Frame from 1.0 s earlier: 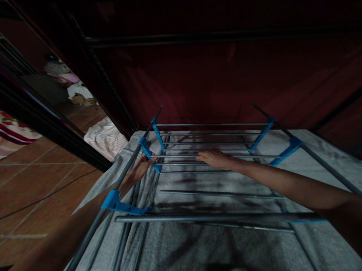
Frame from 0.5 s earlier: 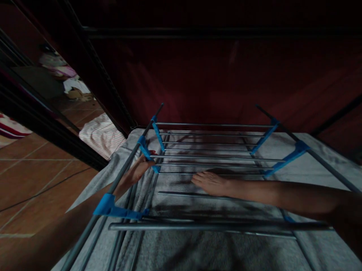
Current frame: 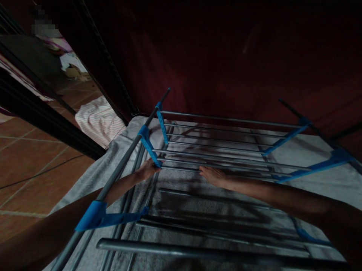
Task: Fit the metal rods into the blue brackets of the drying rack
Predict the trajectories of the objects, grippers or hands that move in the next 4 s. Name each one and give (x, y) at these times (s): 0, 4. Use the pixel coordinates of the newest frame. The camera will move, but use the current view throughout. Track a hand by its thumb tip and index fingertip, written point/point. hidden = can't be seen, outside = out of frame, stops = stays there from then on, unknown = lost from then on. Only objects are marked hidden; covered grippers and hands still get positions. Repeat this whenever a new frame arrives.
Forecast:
right hand: (201, 174)/(200, 175) (329, 227)/(335, 241)

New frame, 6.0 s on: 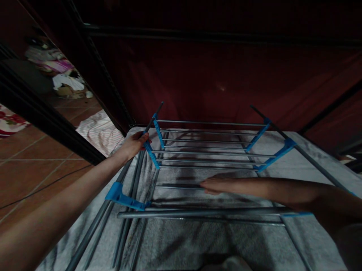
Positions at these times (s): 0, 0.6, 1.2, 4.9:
thin gray metal rod: (215, 188) (217, 156) (218, 156) (207, 145)
right hand: (204, 190)/(203, 193) (204, 156)/(206, 161) (200, 154)/(202, 158) (278, 132)/(282, 138)

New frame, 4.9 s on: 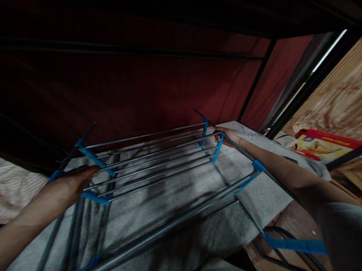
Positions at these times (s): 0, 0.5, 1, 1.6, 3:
right hand: (214, 129)/(217, 133) (215, 130)/(215, 131) (214, 136)/(216, 134) stops

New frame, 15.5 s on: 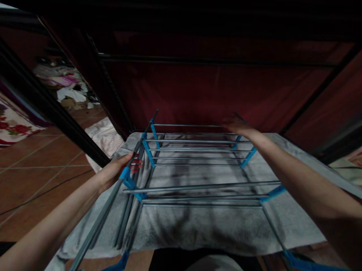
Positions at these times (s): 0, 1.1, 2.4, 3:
thin gray metal rod: (204, 187) (218, 186) stops
left hand: (136, 154)/(140, 156) (134, 165)/(138, 168) (132, 164)/(137, 165) unknown
right hand: (218, 125)/(216, 124) (188, 187)/(181, 184) (134, 185)/(131, 184) (138, 183)/(134, 185)

